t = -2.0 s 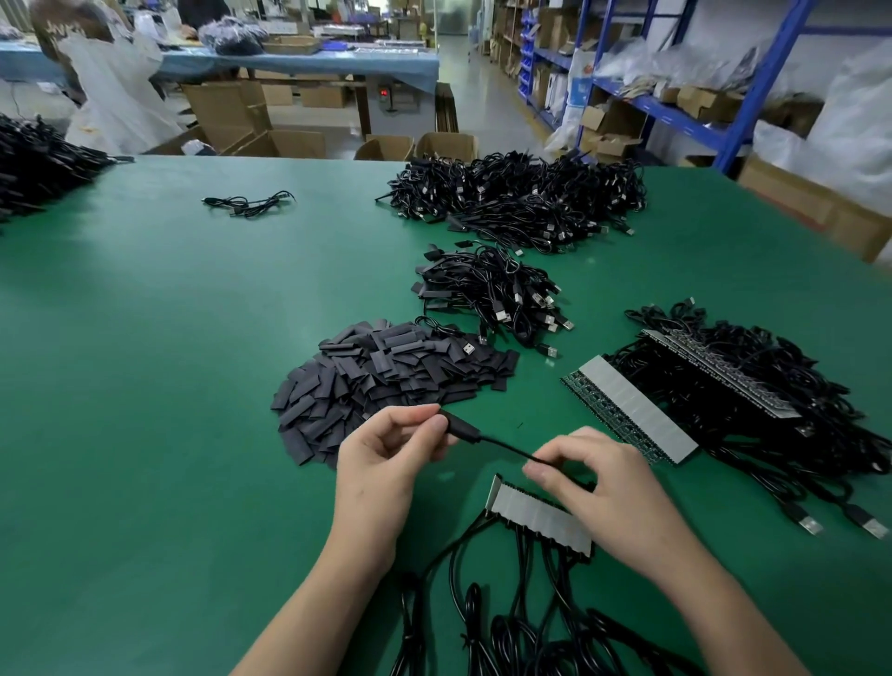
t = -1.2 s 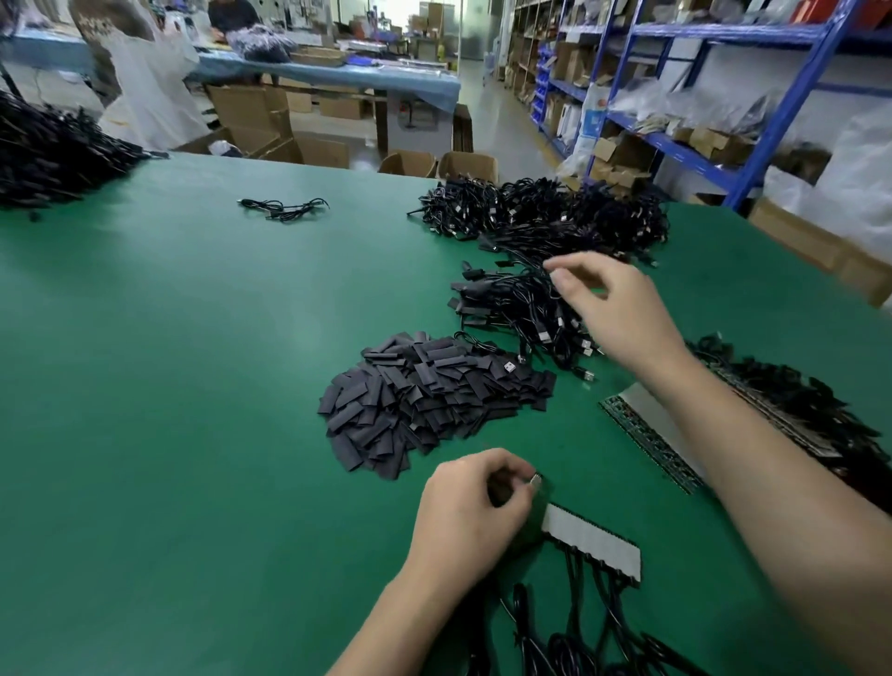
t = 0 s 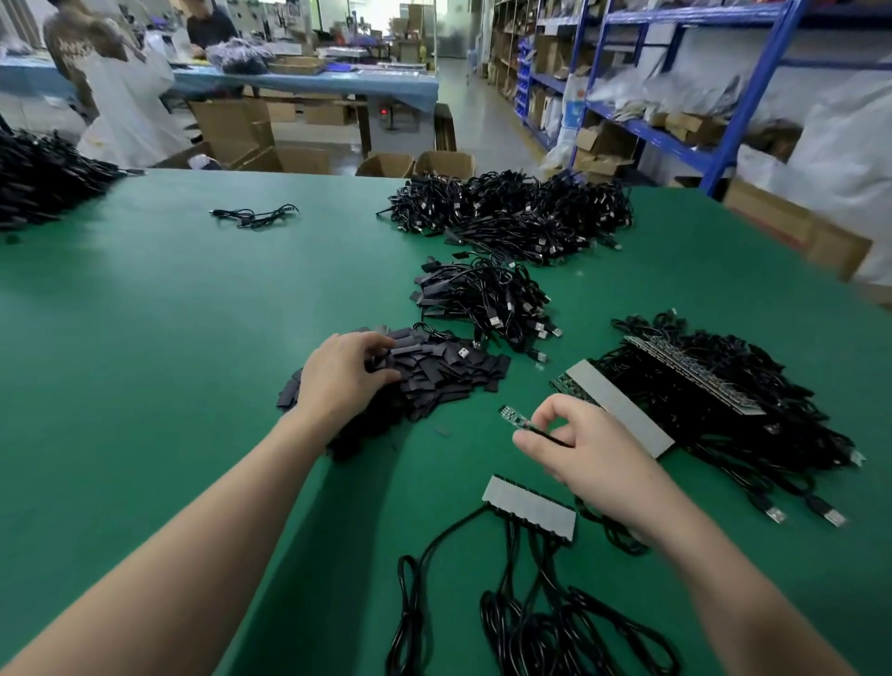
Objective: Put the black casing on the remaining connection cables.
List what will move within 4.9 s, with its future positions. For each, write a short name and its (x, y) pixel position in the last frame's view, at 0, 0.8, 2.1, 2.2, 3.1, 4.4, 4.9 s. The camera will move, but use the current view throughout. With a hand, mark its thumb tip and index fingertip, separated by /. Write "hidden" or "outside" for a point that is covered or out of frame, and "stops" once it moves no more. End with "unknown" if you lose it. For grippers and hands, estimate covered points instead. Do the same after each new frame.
black USB cable with circuit board: (557, 440) (533, 426) (509, 456) (509, 458) (508, 467) (538, 471) (537, 455)
flat black casing sleeve: hidden (491, 446) (467, 452) (468, 454) (475, 465) (472, 463) (482, 432)
left hand: (402, 369)/(393, 341) (490, 457)/(500, 447) (481, 459)/(483, 438) (482, 462)/(484, 441) (491, 475)/(491, 455) (493, 469)/(492, 453) (462, 439)/(462, 421)
right hand: (513, 431)/(536, 440) (512, 422)/(506, 447) (511, 454)/(534, 496) (506, 456)/(533, 497) (506, 464)/(517, 485) (497, 468)/(506, 468) (508, 451)/(514, 458)

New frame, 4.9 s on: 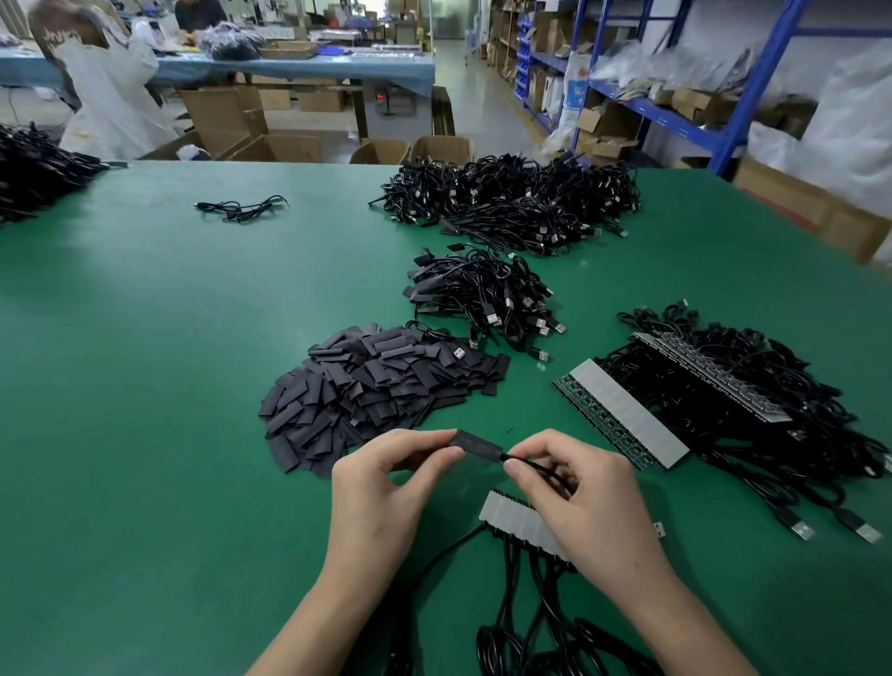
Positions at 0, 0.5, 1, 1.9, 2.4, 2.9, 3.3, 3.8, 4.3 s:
black USB cable with circuit board: (538, 471) (542, 473) (529, 480) (486, 269) hidden hidden hidden hidden hidden
black USB cable with circuit board: (404, 606) (404, 606) (404, 606) (404, 606) (396, 623) (401, 635) (403, 638) (403, 639) (410, 634)
left hand: (456, 453)/(455, 434) (469, 459)/(468, 437) (457, 447)/(456, 445) (511, 519)/(494, 478) (490, 500)/(491, 463) (496, 473)/(462, 512) (493, 472)/(466, 520) (492, 469)/(462, 519) (476, 454)/(483, 477)
right hand: (507, 466)/(513, 474) (510, 464)/(520, 476) (491, 486)/(499, 474) (479, 200)/(493, 192) (500, 482)/(496, 493) (492, 496)/(499, 513) (486, 497)/(500, 522) (492, 498)/(494, 520) (478, 504)/(456, 476)

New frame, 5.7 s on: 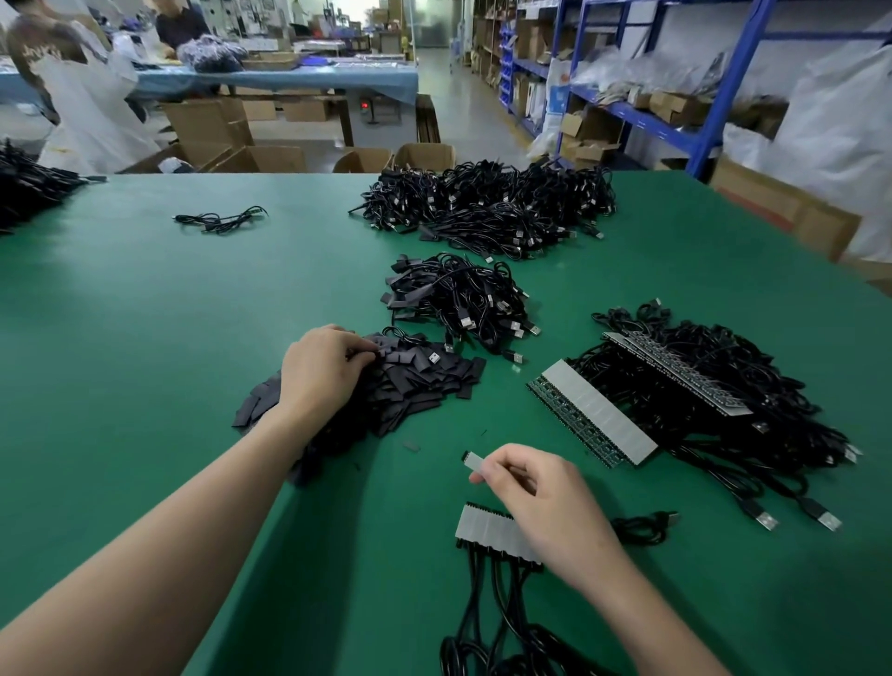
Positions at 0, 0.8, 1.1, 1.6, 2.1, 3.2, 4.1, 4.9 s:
black USB cable with circuit board: (521, 477) (531, 465) (522, 472) (511, 463) (491, 477) (486, 487) (486, 501) (484, 490)
flat black casing sleeve: hidden (464, 482) (457, 483) (434, 459) (435, 467) (445, 487) (451, 499) (449, 491)
left hand: (369, 350)/(376, 347) (464, 471)/(481, 457) (466, 497)/(471, 466) (440, 472)/(446, 452) (440, 476)/(444, 458) (458, 496)/(462, 475) (464, 503)/(469, 486) (465, 504)/(466, 476)
right hand: (482, 460)/(479, 490) (479, 467)/(487, 471) (477, 481)/(476, 472) (495, 454)/(474, 464) (486, 467)/(492, 478) (480, 479)/(484, 484) (476, 490)/(486, 505) (483, 485)/(486, 495)

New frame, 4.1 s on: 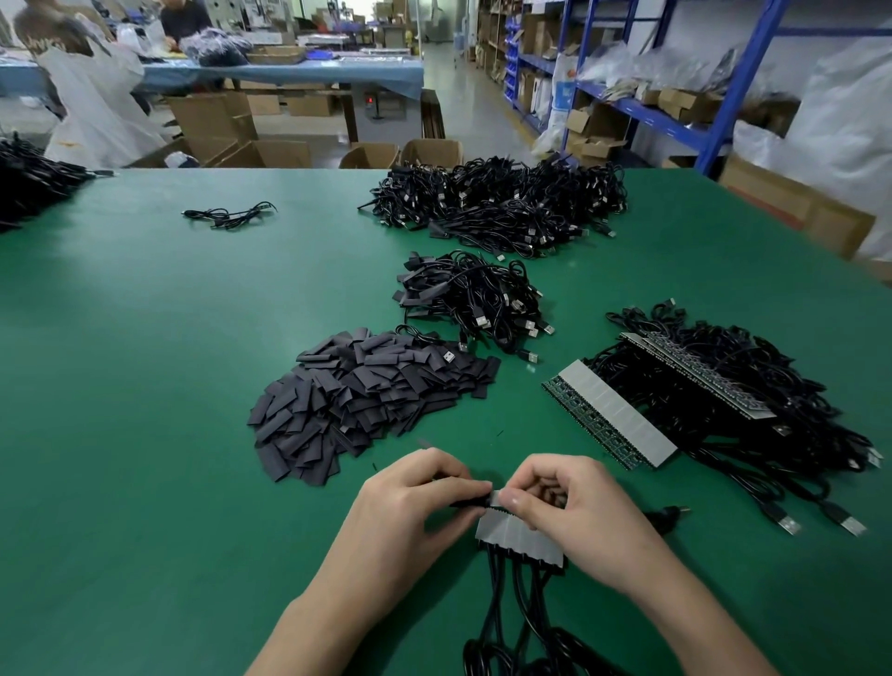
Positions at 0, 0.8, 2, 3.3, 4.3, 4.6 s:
black USB cable with circuit board: (507, 503) (505, 492) (504, 491) (511, 483) (449, 285) hidden
circuit board strip with attached cables: (520, 537) (520, 537) (520, 537) (520, 537) (515, 523) (505, 496)
flat black casing sleeve: (471, 500) (469, 492) (460, 486) (471, 461) hidden hidden
left hand: (485, 505)/(490, 488) (486, 506)/(486, 478) (473, 489)/(479, 476) (449, 455)/(448, 448) (495, 517)/(476, 486) (473, 476)/(476, 483)
right hand: (496, 492)/(507, 507) (503, 487)/(507, 497) (491, 493)/(501, 503) (489, 494)/(493, 488) (464, 323)/(463, 350) (475, 491)/(479, 501)

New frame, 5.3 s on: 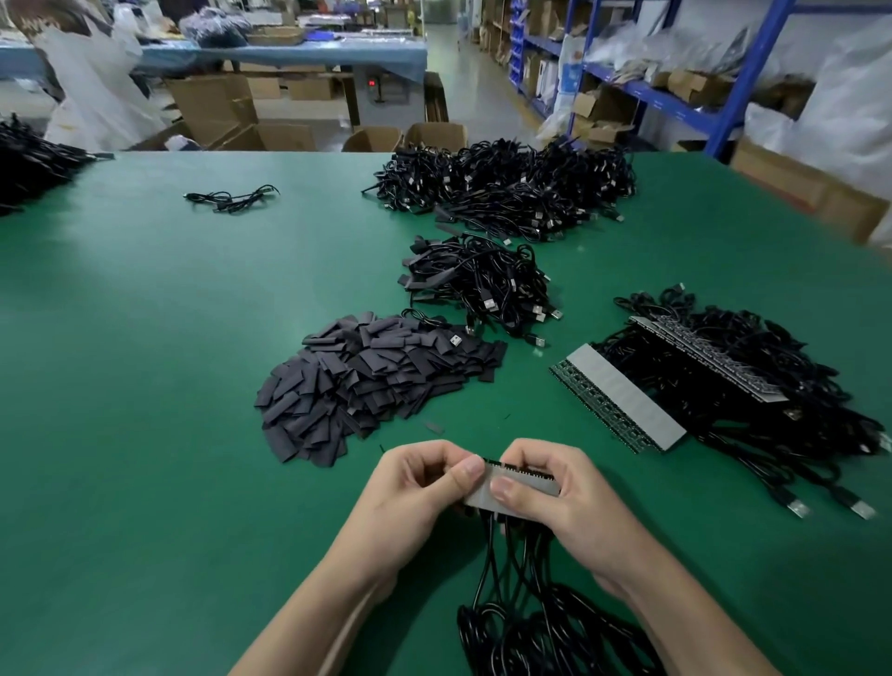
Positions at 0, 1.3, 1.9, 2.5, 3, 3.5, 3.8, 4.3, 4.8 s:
black USB cable with circuit board: (486, 557) (604, 482) (560, 447) (545, 460) (527, 458) (513, 469) (511, 472) (514, 475) (517, 480)
flat black casing sleeve: hidden hidden (498, 444) (487, 453) (462, 443) (470, 454) (476, 464) (478, 472) (480, 476)
left hand: (487, 459)/(489, 486) (385, 366)/(370, 338) (492, 471)/(504, 405) (508, 472)/(493, 427) (469, 459)/(468, 428) (473, 464)/(478, 442) (478, 462)/(482, 448) (478, 474)/(490, 455) (488, 482)/(498, 462)
right hand: (485, 479)/(494, 497) (659, 304)/(597, 357) (512, 439)/(513, 456) (498, 451)/(503, 463) (518, 442)/(522, 475) (508, 462)/(525, 496) (506, 462)/(525, 497) (510, 463)/(529, 497) (506, 468)/(516, 498)

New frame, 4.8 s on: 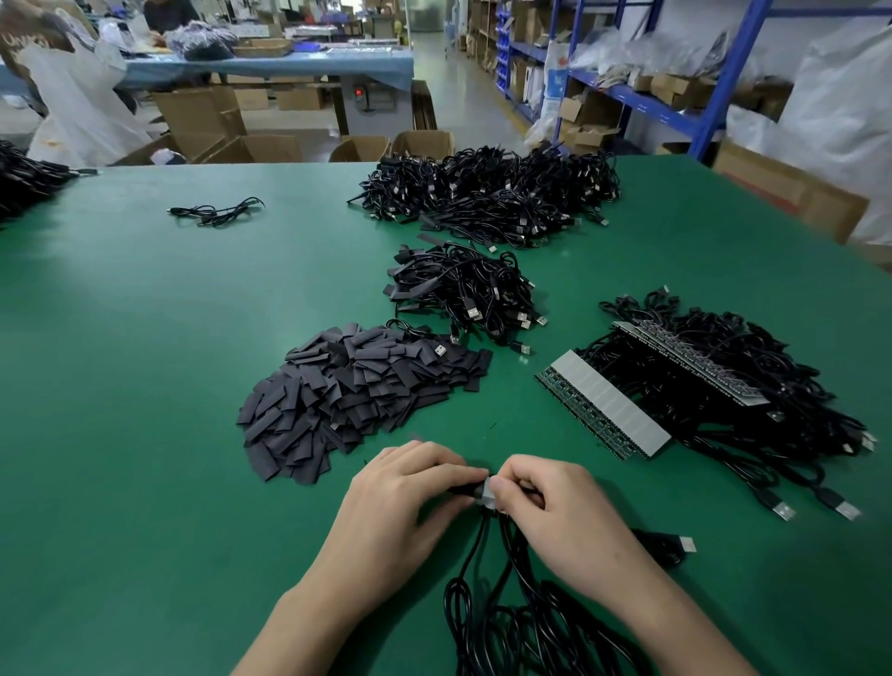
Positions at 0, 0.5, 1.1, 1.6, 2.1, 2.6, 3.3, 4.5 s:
black USB cable with circuit board: (502, 492) (499, 486) (501, 493) (499, 495) (492, 481) (492, 484) (491, 484) (510, 462)
flat black casing sleeve: (464, 489) (460, 484) (470, 492) (474, 499) (446, 484) (453, 483) (449, 483) (474, 449)
left hand: (472, 495)/(482, 474) (471, 490)/(476, 471) (476, 495)/(481, 475) (477, 501)/(486, 486) (462, 478)/(474, 481) (461, 482)/(471, 470) (461, 482)/(474, 475) (456, 465)/(454, 434)
right hand: (490, 480)/(500, 510) (498, 478)/(504, 471) (486, 489)/(493, 508) (486, 500)/(495, 516) (486, 477)/(500, 483) (484, 481)/(502, 488) (487, 478)/(501, 489) (489, 467)/(502, 467)

